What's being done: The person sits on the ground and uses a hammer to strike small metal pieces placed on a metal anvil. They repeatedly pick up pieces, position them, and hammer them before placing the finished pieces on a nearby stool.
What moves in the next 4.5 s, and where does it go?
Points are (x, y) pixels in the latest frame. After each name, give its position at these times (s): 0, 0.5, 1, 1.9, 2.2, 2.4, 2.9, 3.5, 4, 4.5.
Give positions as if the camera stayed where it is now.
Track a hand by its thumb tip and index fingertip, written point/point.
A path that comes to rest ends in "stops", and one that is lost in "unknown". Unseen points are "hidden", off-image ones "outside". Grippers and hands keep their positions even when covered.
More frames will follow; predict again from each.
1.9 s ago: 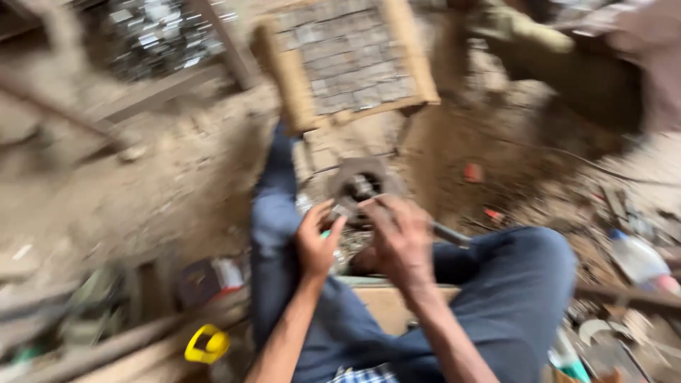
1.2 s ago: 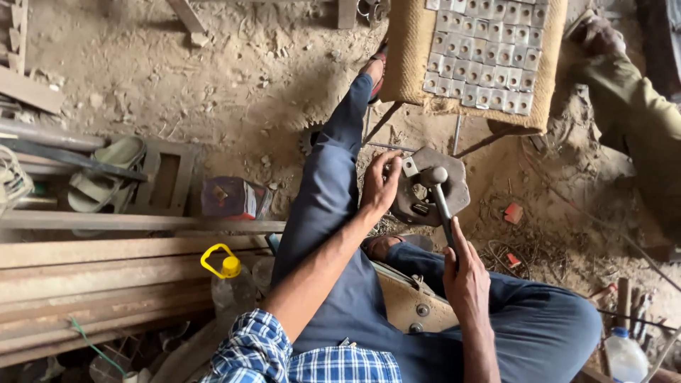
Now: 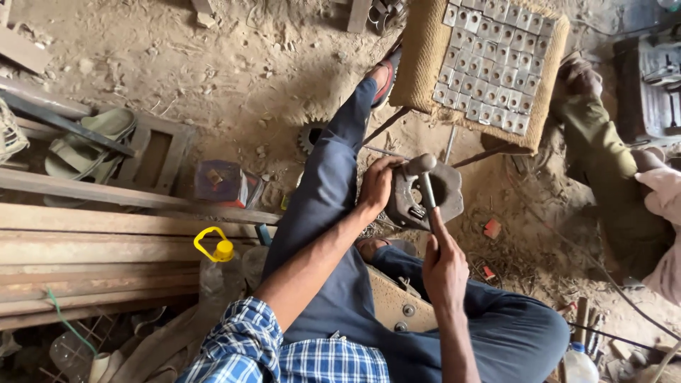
ball-peen hammer: (431, 203) (437, 205) (437, 201) (448, 207) (454, 220) (455, 219) (458, 217) stops
left hand: (389, 166)/(403, 162) (390, 162)/(403, 157) (390, 161)/(402, 155) (408, 167)/(401, 149) (411, 175)/(406, 156) (411, 179)/(402, 163) (410, 178)/(403, 163) (412, 174)/(402, 164) (419, 177)/(409, 156) (417, 175)/(407, 155)
right hand: (433, 235)/(441, 207) (435, 238)/(445, 211) (435, 230)/(446, 203) (444, 239)/(454, 214) (445, 255)/(460, 228) (447, 254)/(462, 228) stops

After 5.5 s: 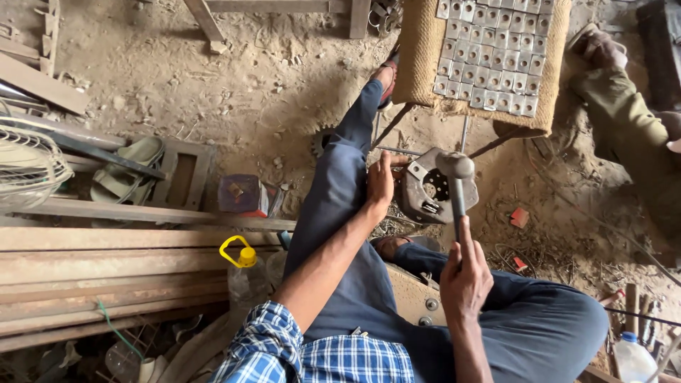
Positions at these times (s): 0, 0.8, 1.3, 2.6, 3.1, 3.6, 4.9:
left hand: (383, 150)/(405, 159) (409, 164)/(405, 152) (408, 169)/(410, 167) (399, 164)/(390, 163) stops

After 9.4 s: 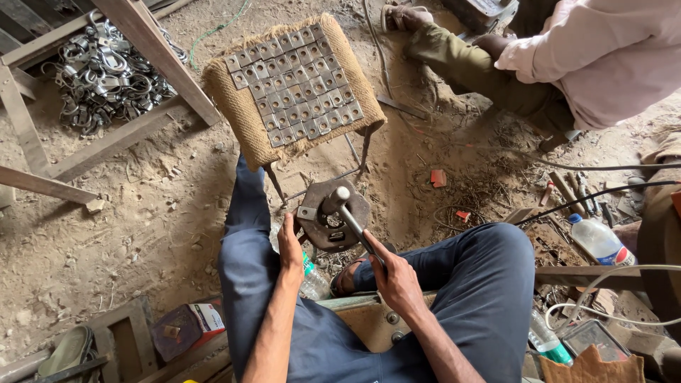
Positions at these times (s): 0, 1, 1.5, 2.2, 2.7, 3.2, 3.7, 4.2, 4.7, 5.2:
left hand: (286, 214)/(291, 211) (291, 216)/(266, 196) (284, 212)/(273, 198) (284, 213)/(264, 195) (285, 216)/(265, 197) (286, 217)/(268, 198) stops

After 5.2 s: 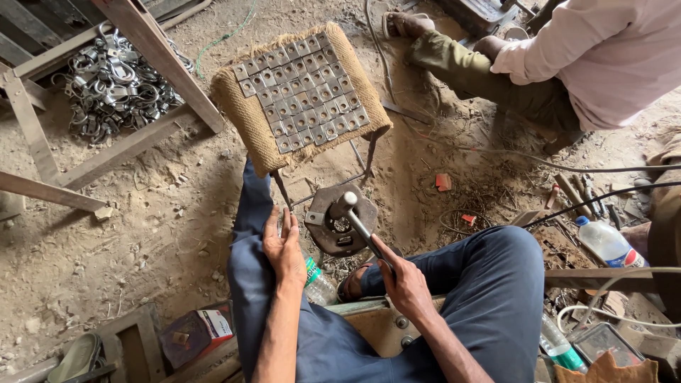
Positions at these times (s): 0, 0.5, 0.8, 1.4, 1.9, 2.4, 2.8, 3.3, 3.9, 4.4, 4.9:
ball-peen hammer: (365, 233) (365, 232) (364, 232) (363, 233) (362, 230) (337, 236) (362, 235) stops
left hand: (296, 226)/(278, 207) (297, 225)/(278, 208) (296, 225)/(278, 208) (294, 233)/(291, 209) (292, 220)/(304, 207) (282, 225)/(308, 214) (312, 221)/(311, 213) (307, 223)/(301, 219) (320, 228)/(320, 220) (324, 226)/(318, 219) (311, 222)/(302, 210)
right hand: (379, 263)/(376, 232) (379, 263)/(376, 232) (379, 262)/(376, 232) (377, 262)/(371, 234) (375, 258)/(372, 230) (356, 262)/(343, 235) (378, 264)/(370, 235) (383, 264)/(376, 237) (385, 263)/(381, 236) (386, 262)/(380, 234) (381, 264)/(373, 233)

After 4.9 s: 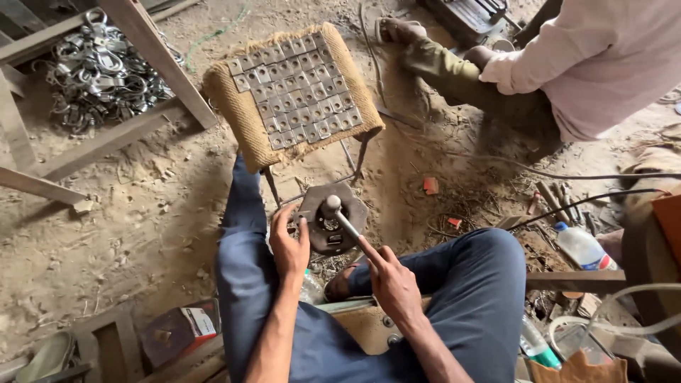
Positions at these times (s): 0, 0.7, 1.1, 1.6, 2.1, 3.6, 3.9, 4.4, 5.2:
ball-peen hammer: (353, 233) (348, 235) (344, 230) (331, 234) (353, 237) (330, 230) (344, 228) (352, 239) (345, 229)
left hand: (301, 219)/(293, 207) (292, 219)/(298, 209) (284, 217)/(296, 205) (290, 219)/(299, 210) (308, 215)/(296, 207) (273, 213)/(302, 207) (275, 217)/(298, 207) (291, 221)/(299, 215) (277, 215)/(286, 206)
right hand: (369, 263)/(363, 233) (364, 263)/(357, 236) (353, 256)/(351, 228) (348, 258)/(340, 232) (372, 267)/(364, 238) (348, 252)/(334, 227) (357, 255)/(352, 228) (367, 267)/(361, 239) (357, 256)/(353, 227)

